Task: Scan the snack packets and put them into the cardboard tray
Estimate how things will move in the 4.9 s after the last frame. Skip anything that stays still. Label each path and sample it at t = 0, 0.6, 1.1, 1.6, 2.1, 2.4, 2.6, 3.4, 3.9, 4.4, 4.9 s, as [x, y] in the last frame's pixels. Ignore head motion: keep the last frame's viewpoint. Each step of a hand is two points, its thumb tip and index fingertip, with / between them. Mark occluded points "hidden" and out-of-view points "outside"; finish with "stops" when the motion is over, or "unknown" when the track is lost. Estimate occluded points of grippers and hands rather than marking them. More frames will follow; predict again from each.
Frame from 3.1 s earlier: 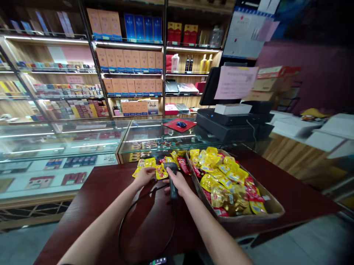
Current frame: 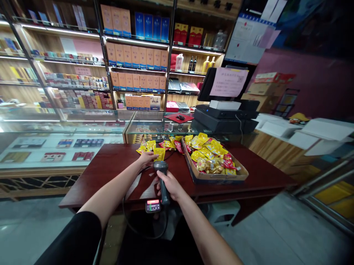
barcode scanner: [163, 180] [163, 179] [180, 159] [219, 158] [197, 153] [169, 154] [157, 152] [163, 157] [171, 178] [167, 184] [167, 183]
yellow snack packet: [159, 155] [159, 155] [169, 150] [203, 149] hidden hidden hidden hidden hidden hidden hidden
yellow snack packet: [142, 150] [142, 150] [142, 150] [142, 150] [142, 150] [146, 153] [145, 152] [146, 151] [159, 155] stops
left hand: [161, 155]/[158, 157] [161, 155]/[157, 157] [170, 152]/[169, 150] [206, 150]/[202, 147] [172, 143]/[170, 143] [147, 147]/[147, 145] [142, 153]/[145, 145] [148, 150]/[149, 150] [163, 154]/[161, 153] [164, 157]/[162, 157] [163, 157]/[161, 157]
right hand: [157, 171]/[158, 174] [158, 170]/[159, 174] [178, 153]/[177, 151] [218, 149]/[216, 150] [194, 146]/[192, 147] [166, 147]/[165, 148] [155, 146]/[155, 149] [160, 150]/[160, 153] [165, 169]/[166, 174] [162, 176]/[162, 178] [161, 173]/[162, 177]

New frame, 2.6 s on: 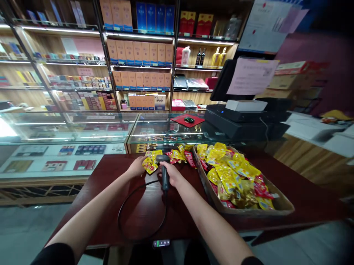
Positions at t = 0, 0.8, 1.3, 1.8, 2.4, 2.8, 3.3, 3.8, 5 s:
barcode scanner: [164, 170] [173, 184] [185, 221] [181, 232] [180, 233] [183, 226] [210, 193] [257, 180] [178, 172]
yellow snack packet: [150, 165] [151, 167] [167, 174] [167, 177] [166, 176] [167, 177] [185, 173] [225, 155] hidden
left hand: [146, 168]/[149, 158] [153, 169]/[154, 168] [172, 175]/[169, 172] [173, 180]/[170, 177] [171, 179]/[169, 177] [173, 180]/[170, 178] [193, 174]/[189, 172] [233, 163]/[221, 158] [162, 159]/[158, 159]
right hand: [161, 162]/[161, 165] [168, 174]/[168, 176] [177, 209]/[177, 210] [173, 222]/[173, 218] [172, 221]/[173, 218] [175, 217]/[175, 207] [199, 183]/[200, 177] [249, 167]/[247, 165] [172, 163]/[172, 164]

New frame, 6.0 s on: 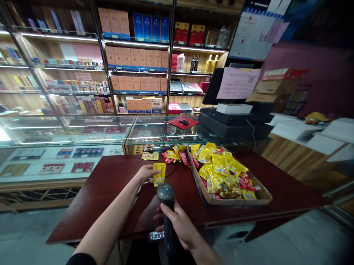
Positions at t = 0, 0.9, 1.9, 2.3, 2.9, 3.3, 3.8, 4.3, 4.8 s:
barcode scanner: [168, 212] [166, 211] [190, 181] [231, 181] [246, 177] [188, 164] [166, 159] [172, 166] [181, 180]
yellow snack packet: [159, 174] [159, 171] [171, 170] [207, 171] [214, 181] hidden hidden hidden hidden
pale gold snack packet: [150, 156] [150, 156] [150, 156] [150, 156] [150, 156] [150, 156] [154, 155] [152, 163] [164, 176]
left hand: [163, 171]/[160, 170] [163, 168]/[159, 167] [174, 167]/[172, 166] [213, 166]/[207, 164] [215, 165]/[210, 161] [171, 159]/[171, 160] [155, 159]/[155, 154] [153, 160]/[154, 162] [168, 181]/[167, 170]
right hand: [162, 203]/[161, 203] [159, 202]/[160, 201] [184, 173]/[184, 169] [225, 172]/[224, 169] [241, 168]/[238, 166] [180, 157]/[182, 156] [160, 155]/[162, 155] [166, 161]/[167, 162] [175, 174]/[175, 174]

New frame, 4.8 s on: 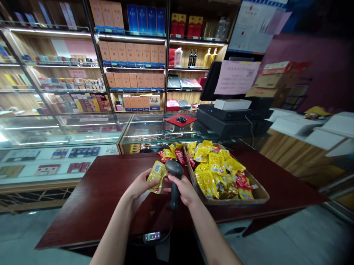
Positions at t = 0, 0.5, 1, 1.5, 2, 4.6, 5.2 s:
barcode scanner: [175, 180] [173, 180] [172, 176] [163, 183] [163, 181] [183, 170] [184, 171]
pale gold snack packet: [157, 177] [155, 175] [153, 164] [150, 160] [149, 161] [208, 156] [208, 156]
left hand: [161, 182]/[161, 170] [154, 178]/[152, 174] [153, 165]/[151, 161] [151, 162]/[148, 158] [150, 164]/[147, 159] [178, 154]/[176, 152] [184, 153]/[180, 150]
right hand: [168, 175]/[169, 174] [166, 176]/[168, 174] [164, 170]/[167, 170] [156, 176]/[159, 176] [155, 175]/[158, 174] [179, 162]/[179, 162] [180, 163]/[179, 165]

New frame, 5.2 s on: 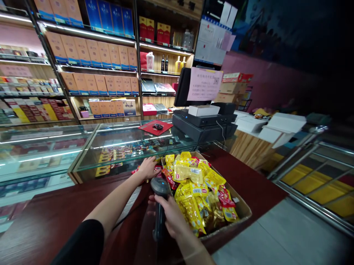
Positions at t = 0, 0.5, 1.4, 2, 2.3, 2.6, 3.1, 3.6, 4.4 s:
barcode scanner: [160, 203] [158, 215] [162, 217] [159, 228] [161, 229] [163, 229] [162, 231] [159, 243] outside
bunch of red and yellow snack packets: [147, 172] [129, 192] [115, 210] stops
small pale ring: hidden hidden hidden [148, 169] [160, 159] [162, 162] hidden hidden hidden
red snack packet: hidden [147, 199] [141, 212] [141, 212] [141, 212] [141, 212] [146, 215] [137, 231] hidden
left hand: [161, 170]/[157, 166] [144, 194]/[142, 189] [158, 169]/[160, 169] [145, 175]/[147, 172] [160, 167]/[160, 163] [157, 165]/[160, 161] [142, 231]/[147, 207] [137, 249]/[134, 218] unknown
right hand: [154, 195]/[154, 194] [152, 206]/[153, 205] [156, 210]/[157, 210] [152, 217]/[152, 215] [155, 219]/[156, 217] [156, 220]/[157, 217] [155, 221]/[155, 218] [143, 235]/[148, 228] outside

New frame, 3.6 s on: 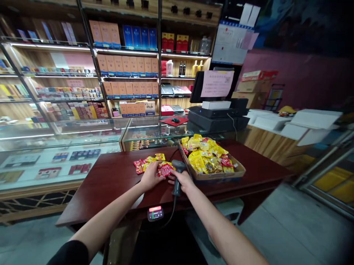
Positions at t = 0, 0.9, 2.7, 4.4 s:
barcode scanner: [178, 175] [162, 193] [213, 144] [181, 171]
red snack packet: [165, 170] hidden hidden [201, 140]
right hand: [169, 169]/[172, 169] [157, 185]/[158, 186] [210, 138]/[209, 138] [176, 164]/[176, 167]

